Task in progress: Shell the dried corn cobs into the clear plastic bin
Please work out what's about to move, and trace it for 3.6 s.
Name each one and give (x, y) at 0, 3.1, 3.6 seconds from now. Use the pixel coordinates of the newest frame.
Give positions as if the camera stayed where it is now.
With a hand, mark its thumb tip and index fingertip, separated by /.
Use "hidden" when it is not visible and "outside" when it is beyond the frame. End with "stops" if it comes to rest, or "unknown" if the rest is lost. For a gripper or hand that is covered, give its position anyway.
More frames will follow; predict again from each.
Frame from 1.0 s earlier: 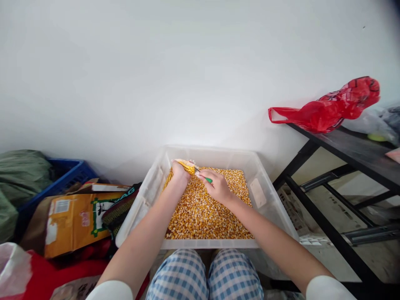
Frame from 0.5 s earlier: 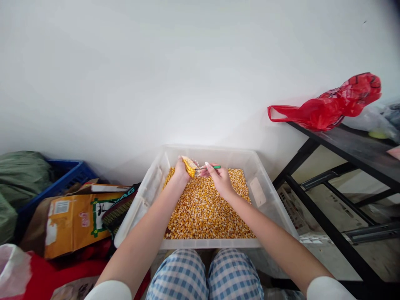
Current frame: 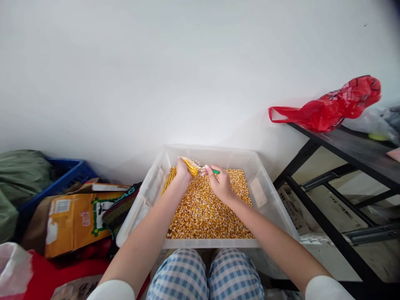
right hand: (207, 171)/(202, 171) (214, 163)/(209, 167) (213, 165)/(207, 169)

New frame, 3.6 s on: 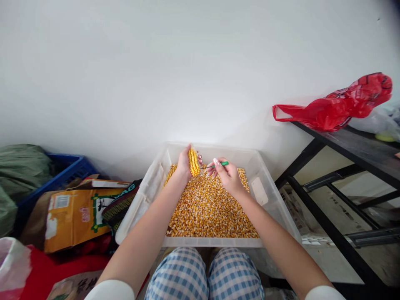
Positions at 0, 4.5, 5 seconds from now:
green-handled shelling tool: (217, 165) (208, 171) (210, 169)
right hand: (216, 163)/(209, 167) (202, 172)/(200, 179) (212, 163)/(208, 172)

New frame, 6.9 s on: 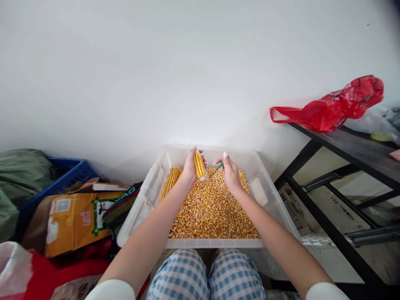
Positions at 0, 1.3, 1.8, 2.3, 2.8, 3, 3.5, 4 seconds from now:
partly shelled corn cob: (199, 165) (203, 169) (201, 169) stops
green-handled shelling tool: (218, 167) (212, 169) (211, 169) (209, 172) (207, 174) (208, 173) hidden hidden
left hand: (195, 146)/(202, 152) (198, 149)/(208, 158) (194, 150)/(204, 160) (198, 151)/(207, 162) (200, 155)/(209, 163) (198, 154)/(207, 164) (191, 149)/(202, 158) (194, 152)/(201, 161)
right hand: (225, 156)/(217, 164) (205, 170)/(207, 171) (203, 172)/(209, 175) (203, 175)/(206, 178) (201, 177)/(203, 178) (201, 177)/(202, 177) (211, 164)/(207, 171) (202, 170)/(202, 181)

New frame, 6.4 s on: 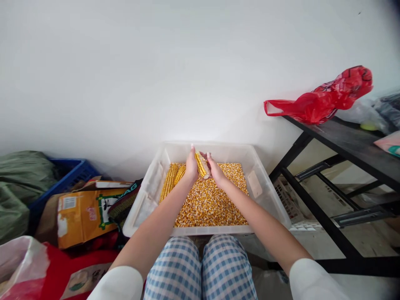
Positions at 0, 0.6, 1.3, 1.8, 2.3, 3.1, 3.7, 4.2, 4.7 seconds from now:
partly shelled corn cob: (202, 165) (203, 157) (213, 167) (218, 164) (220, 164) (226, 160) (223, 166) (215, 170) (218, 164)
left hand: (192, 146)/(202, 154) (203, 148)/(206, 150) (216, 155)/(221, 166) (219, 156)/(222, 160) (221, 158)/(225, 158) (228, 165)/(227, 167) (223, 166)/(227, 174) (212, 162)/(218, 172) (215, 161)/(220, 172)
right hand: (207, 155)/(197, 159) (209, 156)/(200, 170) (218, 150)/(209, 154) (227, 147)/(220, 153) (227, 148)/(222, 155) (238, 148)/(230, 153) (230, 154)/(225, 161) (229, 155)/(224, 163) (225, 149)/(225, 157)

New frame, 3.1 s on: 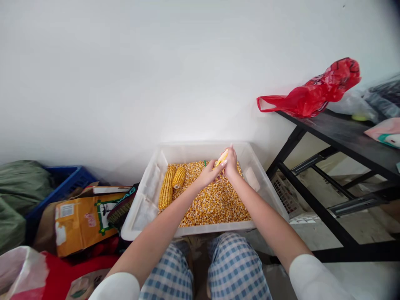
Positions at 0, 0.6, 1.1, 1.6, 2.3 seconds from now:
partly shelled corn cob: (222, 159) (219, 165) (211, 170) (215, 164) (209, 160)
left hand: (224, 163)/(223, 166) (219, 165)/(223, 173) (208, 162)/(215, 171) (211, 161)/(217, 171) (208, 157)/(213, 164)
right hand: (233, 146)/(225, 152) (226, 152)/(221, 160) (224, 153)/(220, 162) (221, 148)/(220, 156) (213, 145)/(212, 151)

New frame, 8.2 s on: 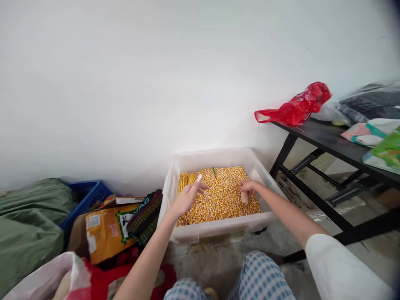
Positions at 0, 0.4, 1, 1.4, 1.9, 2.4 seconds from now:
partly shelled corn cob: (244, 195) (244, 190) (223, 173) (220, 162) (220, 169) (221, 174)
left hand: (200, 181)/(209, 190) (202, 171)/(202, 176) (206, 180)/(205, 186) (226, 170)/(221, 170) (226, 177)/(220, 172) (228, 180)/(222, 176)
right hand: (242, 191)/(242, 189) (240, 188)/(235, 185) (224, 169)/(220, 161) (223, 161)/(219, 155) (219, 167)/(220, 169) (221, 170)/(222, 174)

